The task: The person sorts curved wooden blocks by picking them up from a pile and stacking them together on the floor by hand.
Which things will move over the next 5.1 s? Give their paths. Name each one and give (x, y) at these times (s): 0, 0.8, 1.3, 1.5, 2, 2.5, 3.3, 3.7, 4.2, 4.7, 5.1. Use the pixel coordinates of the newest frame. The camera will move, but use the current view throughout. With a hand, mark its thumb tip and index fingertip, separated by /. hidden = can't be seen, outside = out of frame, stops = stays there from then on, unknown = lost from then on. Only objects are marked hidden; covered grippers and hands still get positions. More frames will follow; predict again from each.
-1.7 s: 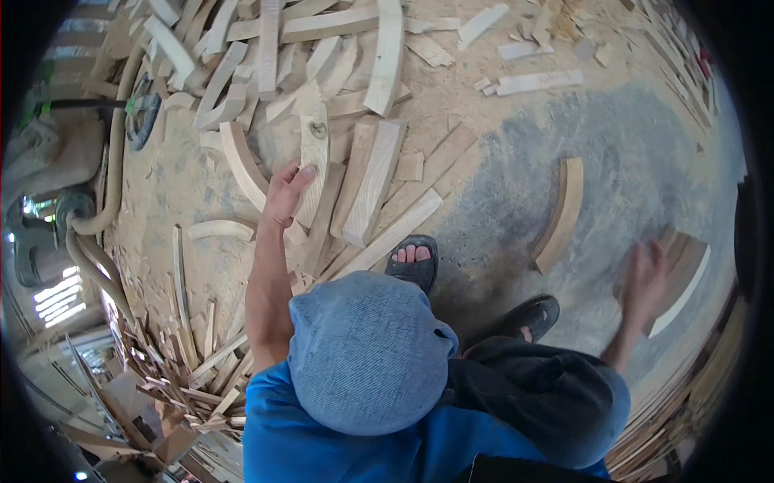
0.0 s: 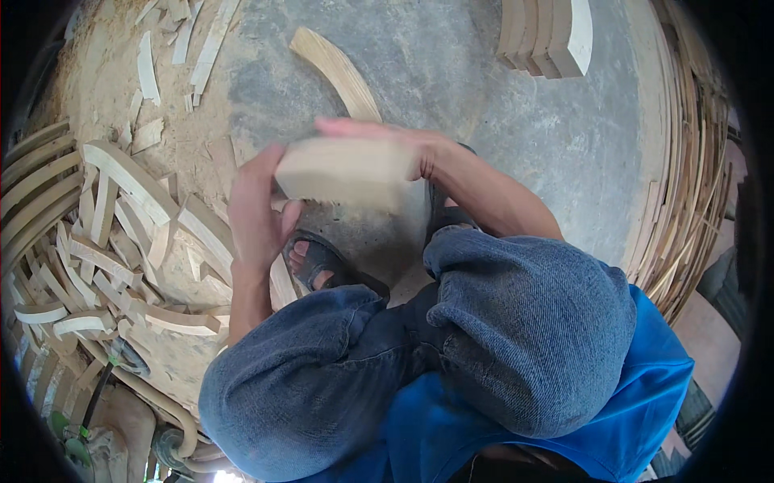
tan curved wooden block: (340, 72) (353, 93) (361, 105) (371, 90) (346, 83) (324, 78) (296, 96) stops
curved wooden block with a dark knot: (351, 171) (356, 92) (362, 79) (371, 70) (352, 58) (329, 61) (293, 84) stops
pinkish striped curved wooden block: (181, 320) (181, 320) (181, 320) (181, 320) (181, 320) (192, 330) (262, 109) (313, 55) (310, 48) (290, 78) (290, 78)
thick pale curved wooden block: (210, 232) (210, 232) (210, 232) (210, 232) (210, 232) (210, 232) (210, 232) (210, 232) (217, 228) (211, 218) (259, 106)
left hand: (302, 198)/(283, 147) (326, 80)/(363, 66) (321, 66)/(337, 50) (319, 75)/(331, 52) (229, 131)/(202, 101) (208, 318)/(213, 329) (317, 242)/(304, 189) (325, 238)/(317, 208) (246, 256)/(216, 257) (229, 255)/(224, 230) (296, 230)/(275, 189)
right hand: (318, 143)/(314, 175) (369, 127)/(388, 106) (388, 132)/(401, 91) (404, 116)/(415, 82) (412, 105)/(423, 80) (374, 88)/(384, 48) (297, 153)/(316, 99) (352, 76)/(369, 46) (357, 71)/(369, 38) (273, 188)/(273, 145) (303, 149)/(305, 93)

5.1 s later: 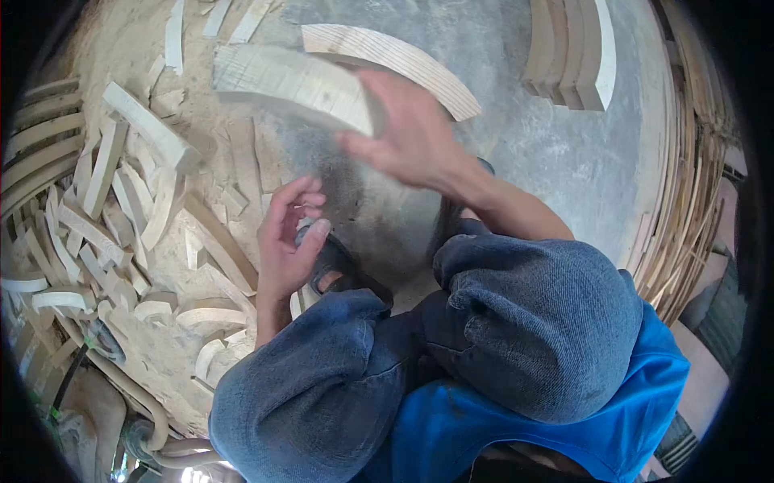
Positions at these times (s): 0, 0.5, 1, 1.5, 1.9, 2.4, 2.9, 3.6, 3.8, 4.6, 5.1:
thick pale curved wooden block: (308, 87) (370, 37) (380, 32) (406, 51) stops
long whitish curved wooden block: (149, 124) (149, 124) (149, 124) (165, 147) (223, 102) (593, 12) (532, 1) outside outside (534, 23) (534, 23)
yellowish curved wooden block: (220, 242) (220, 242) (220, 242) (220, 242) (220, 242) (220, 242) (220, 242) (220, 242) (220, 238) (220, 220) (334, 45)
left hand: (324, 223)/(307, 177) (298, 218)/(287, 193) (198, 129)/(167, 143) (195, 186)/(197, 153) (344, 222)/(333, 176) (357, 239)/(361, 202) (347, 243)/(342, 211) (338, 244)/(330, 213) (263, 235)/(238, 223) (223, 249)/(234, 236) (353, 216)/(334, 171)
right hand: (348, 139)/(357, 84) (411, 76)/(429, 54) (417, 73)/(432, 45) (372, 72)/(386, 18) (301, 188)/(307, 128) (565, 68)/(582, 62) (505, 29)/(529, 17) (497, 25)/(508, 13) (507, 35)/(511, 35) (508, 30)/(505, 24) (395, 121)/(380, 49)

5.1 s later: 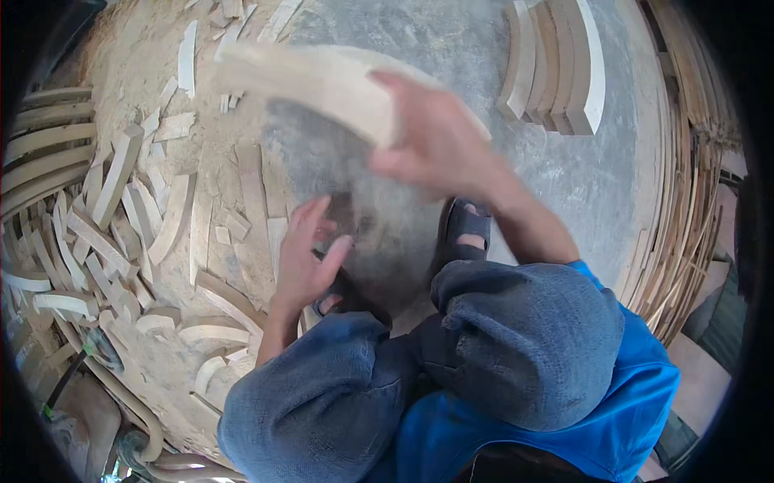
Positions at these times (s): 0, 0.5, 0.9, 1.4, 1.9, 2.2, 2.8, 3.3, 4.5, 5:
yellowish curved wooden block: (327, 85) (372, 58) (375, 65) (379, 63) (398, 72) stops
rough-edged curved wooden block: (231, 301) (231, 301) (231, 301) (236, 307) (203, 324) (221, 322) (198, 296) (224, 139) (293, 216) (403, 18)
wavy-grained curved wooden block: (214, 331) (214, 331) (214, 331) (214, 331) (214, 331) (203, 339) (185, 311) (197, 187) (258, 202) (394, 47)
left hand: (348, 243)/(330, 201) (337, 246)/(328, 215) (344, 242)/(334, 214) (230, 293)/(209, 301) (202, 317)/(204, 312) (200, 328)/(215, 327) (208, 306)/(196, 305) (283, 239)/(243, 183) (228, 177)/(306, 157) (243, 203)/(255, 186)
right hand: (384, 154)/(370, 86) (423, 104)/(422, 77) (431, 108)/(426, 80) (434, 103)/(416, 61) (501, 54)/(495, 28) (512, 65)/(506, 48) (486, 77)/(475, 36) (257, 220)/(268, 172) (345, 101)/(314, 80) (471, 72)/(488, 33)

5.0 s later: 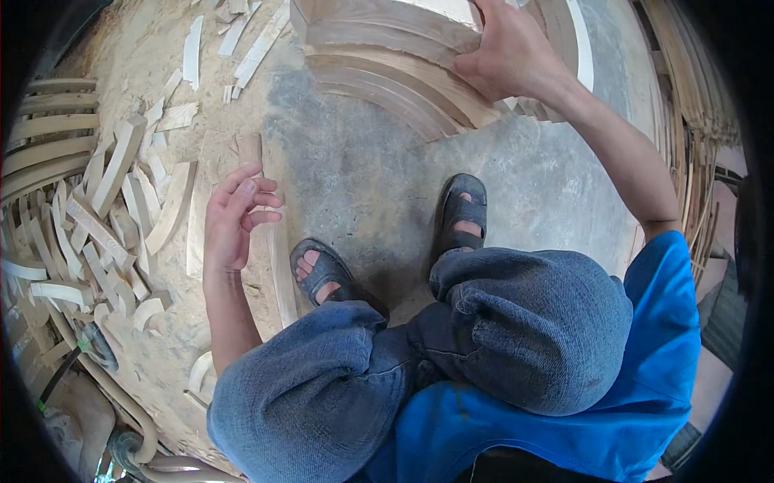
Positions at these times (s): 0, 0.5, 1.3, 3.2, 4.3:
rough-edged curved wooden block: (405, 10) (384, 16) (407, 20) (432, 31) (432, 31)
wavy-grained curved wooden block: (397, 35) (383, 43) (393, 40) (412, 52) (412, 52)
slim pale curved wooden block: (200, 368) (200, 368) (200, 368) (153, 336) outside
left hand: (249, 179)/(261, 167) (264, 187)/(273, 175) (263, 202)/(270, 191) (200, 382)/(190, 361) (286, 235)/(286, 222)
right hand: (466, 57)/(482, 24) (446, 59)/(458, 33) (439, 53)/(487, 49) unknown

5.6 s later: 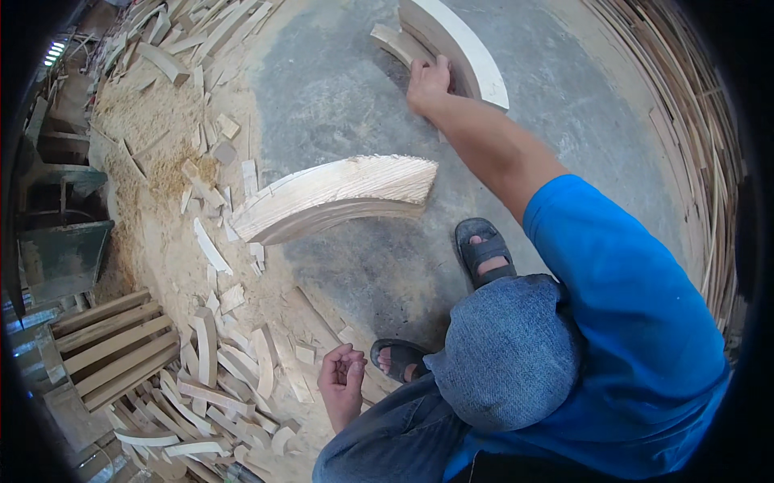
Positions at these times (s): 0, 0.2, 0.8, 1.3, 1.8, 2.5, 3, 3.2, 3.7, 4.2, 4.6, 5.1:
slim pale curved wooden block: (404, 48) (396, 50) (439, 102) hidden hidden hidden hidden hidden (427, 82) (427, 82) hidden hidden
pale curved wooden block: hidden hidden hidden hidden (225, 452) (227, 448) (259, 460) (260, 454) (200, 329) (422, 46) (440, 61) (418, 72)
left hand: (359, 360)/(351, 348) (361, 367)/(353, 354) (381, 443)/(363, 425) (349, 445)/(342, 437) (296, 397)/(286, 389) (246, 417)/(234, 420) (290, 444)/(280, 453) (305, 464)/(290, 459) (238, 432)/(190, 394) (415, 58)/(401, 65) (449, 91)/(436, 98) (426, 109)/(427, 105)
right hand: (424, 86)/(423, 68) (418, 90)/(410, 74) (381, 38)/(377, 33) (413, 40)/(403, 33) (305, 40)/(304, 29) (194, 326)/(183, 308) (216, 386)/(205, 372) (231, 386)/(220, 375) (291, 363)/(277, 365) (498, 250)/(525, 239) stops

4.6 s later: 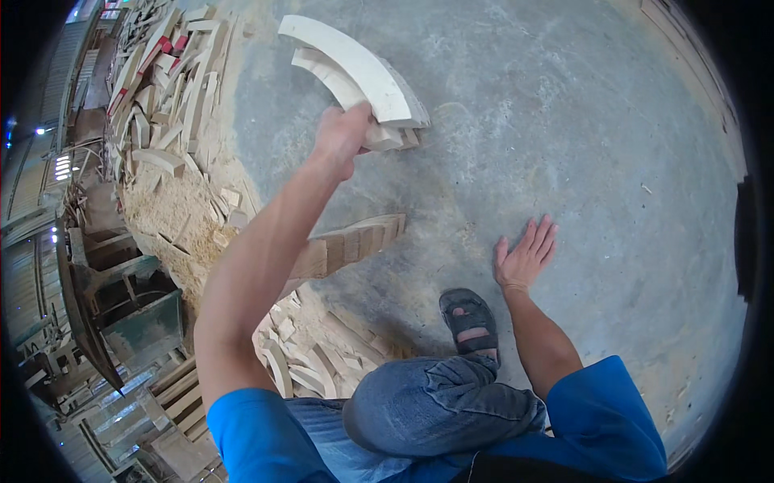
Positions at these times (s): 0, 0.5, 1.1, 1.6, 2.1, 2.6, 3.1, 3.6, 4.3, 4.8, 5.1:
pale curved wooden block: (341, 87) (344, 94) (347, 85) (302, 115) stops
pinkish curved wooden block: (296, 406) (296, 406) (296, 406) (296, 406) (293, 397) (273, 402) (328, 318) (364, 261) (366, 249) stops
cream curved wooden block: (266, 404) (266, 404) (266, 404) (266, 404) (266, 404) (266, 404) (266, 404) (266, 404) (266, 404) (269, 407) (290, 410)
left hand: (368, 109)/(367, 116) (368, 127)/(372, 118) (365, 114)/(361, 106) (296, 366)/(278, 352) (315, 393)/(310, 401) (300, 405)/(292, 392) (366, 401)/(362, 383) (373, 403)/(370, 385) (308, 377)/(305, 373) (282, 406)/(279, 412) (316, 411)/(306, 417)
right hand: (507, 240)/(537, 219) (508, 240)/(538, 218) (511, 236)/(541, 214) (512, 219)/(531, 195) (399, 269)/(415, 249) (307, 418)/(290, 393) (370, 326)/(342, 300) (400, 259)/(383, 254) (460, 298)/(462, 286) (460, 285)/(466, 277) (459, 284)/(465, 274)

